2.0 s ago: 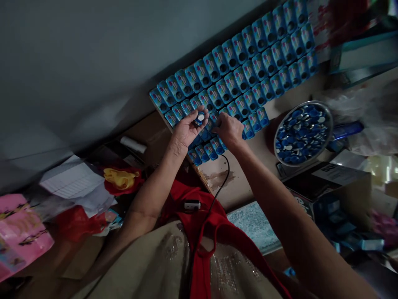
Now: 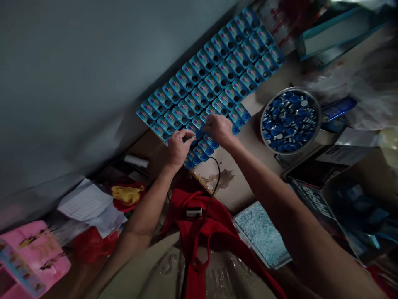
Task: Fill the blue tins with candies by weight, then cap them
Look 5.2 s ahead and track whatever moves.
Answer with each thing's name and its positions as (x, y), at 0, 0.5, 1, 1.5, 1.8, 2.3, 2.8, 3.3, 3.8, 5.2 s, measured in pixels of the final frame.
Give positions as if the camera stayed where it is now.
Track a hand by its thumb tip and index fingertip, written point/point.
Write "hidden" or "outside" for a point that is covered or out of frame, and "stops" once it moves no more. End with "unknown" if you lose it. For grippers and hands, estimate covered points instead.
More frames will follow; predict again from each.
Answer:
handful of blue caps: (188, 137) (192, 136) (188, 128) (193, 132) (200, 136) (196, 123) (193, 127) hidden hidden hidden
round blue cap: hidden (209, 131) (214, 119) hidden hidden hidden hidden hidden hidden hidden
round blue cap: hidden hidden hidden (202, 133) (211, 135) (219, 117) hidden hidden hidden hidden
round blue cap: hidden hidden hidden hidden hidden hidden (200, 122) (216, 123) hidden hidden
left hand: (197, 138)/(195, 134) (203, 132)/(198, 131) (185, 123)/(188, 115) (198, 130)/(196, 122) (205, 132)/(202, 127) (194, 119)/(189, 117) (200, 123)/(193, 120) (213, 121)/(207, 117) (216, 131)/(215, 115) (210, 130)/(208, 114)
right hand: (202, 128)/(206, 126) (207, 130)/(210, 129) (214, 123)/(215, 117) (195, 133)/(198, 134) (206, 136)/(207, 137) (221, 117)/(221, 115) (204, 125)/(197, 124) (215, 123)/(212, 123) (220, 106)/(225, 99) (284, 116)/(279, 110)

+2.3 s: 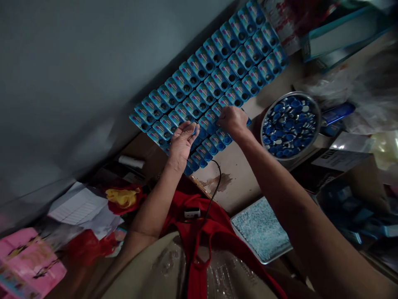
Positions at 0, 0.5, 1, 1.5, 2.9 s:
round blue cap: hidden (198, 129) (215, 130) hidden hidden
left hand: (193, 126)/(188, 124) (199, 131)/(191, 127) (213, 129)/(206, 124) (215, 137)/(214, 120) (208, 136)/(206, 118)
right hand: (219, 122)/(220, 120) (203, 133)/(196, 131) (214, 130)/(211, 130) (219, 110)/(224, 104) (283, 122)/(279, 116)

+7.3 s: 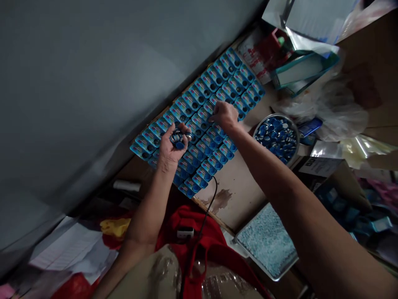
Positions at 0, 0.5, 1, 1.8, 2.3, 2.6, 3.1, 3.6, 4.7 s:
handful of blue caps: (179, 138) (191, 137) (196, 144) (186, 145) (184, 150) (183, 147) (179, 143) (178, 147) (181, 145)
left hand: (174, 127)/(183, 122) (184, 124)/(191, 121) (192, 133)/(198, 133) (178, 132)/(186, 130) (182, 140)/(187, 135) (178, 137)/(183, 132) (172, 132)/(177, 129) (172, 137)/(175, 131) (176, 138)/(183, 132)
right hand: (211, 119)/(215, 118) (199, 134)/(200, 135) (199, 150)/(200, 150) (203, 125)/(206, 122) (187, 161)/(184, 166) (200, 137)/(198, 136) (200, 131)/(202, 128) (194, 147)/(190, 149) (182, 149)/(175, 149)

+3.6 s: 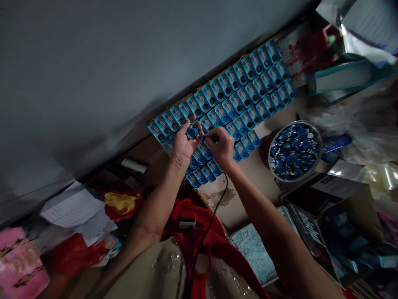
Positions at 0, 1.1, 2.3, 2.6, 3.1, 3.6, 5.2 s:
handful of blue caps: (193, 132) (197, 131) (185, 133) (181, 132) (183, 133) (184, 136) (181, 137)
left hand: (190, 120)/(195, 115) (193, 122)/(202, 117) (180, 118)/(187, 114) (173, 116)/(181, 111) (175, 118)/(181, 113) (177, 125)/(179, 119) (174, 127)/(177, 126)
right hand: (209, 136)/(205, 136) (199, 134)/(190, 133) (217, 133)/(215, 132) (209, 134)/(206, 134) (203, 134)/(204, 130) (181, 145)/(188, 142) unknown

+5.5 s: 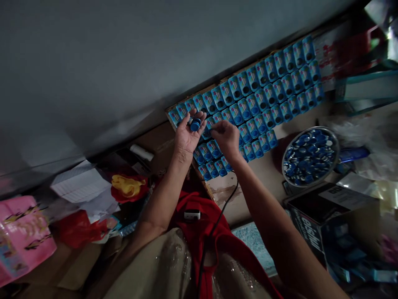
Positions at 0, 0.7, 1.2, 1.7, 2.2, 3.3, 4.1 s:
handful of blue caps: (195, 124) (194, 130) (193, 134) (186, 131) (182, 139) (172, 135) (169, 136)
left hand: (188, 114)/(193, 112) (184, 118)/(190, 113) (187, 122)/(193, 118) (177, 117)/(182, 116) (178, 126)/(184, 122) (166, 126)/(172, 123) (163, 129)/(168, 125)

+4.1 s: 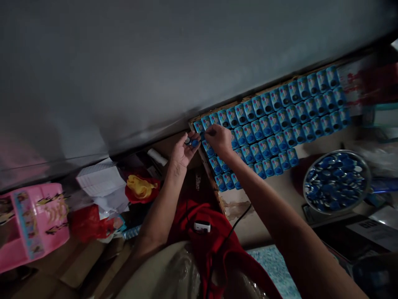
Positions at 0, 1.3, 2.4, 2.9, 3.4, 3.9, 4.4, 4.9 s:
handful of blue caps: (192, 142) (191, 141) (202, 138) (198, 132) hidden hidden hidden hidden
round blue cap: hidden hidden (214, 134) (220, 122) hidden hidden hidden hidden
left hand: (187, 135)/(192, 132) (188, 132)/(193, 129) (198, 131)/(203, 127) (195, 127)/(201, 126) (204, 126)/(212, 133) (219, 126)/(216, 114) (218, 118)/(214, 104) (219, 115)/(215, 101)
right hand: (207, 135)/(204, 135) (215, 129)/(212, 128) (215, 135)/(212, 134) (221, 123)/(221, 118) (210, 140)/(204, 140) (228, 120)/(225, 119) (228, 121)/(229, 114) (268, 205)/(269, 208)

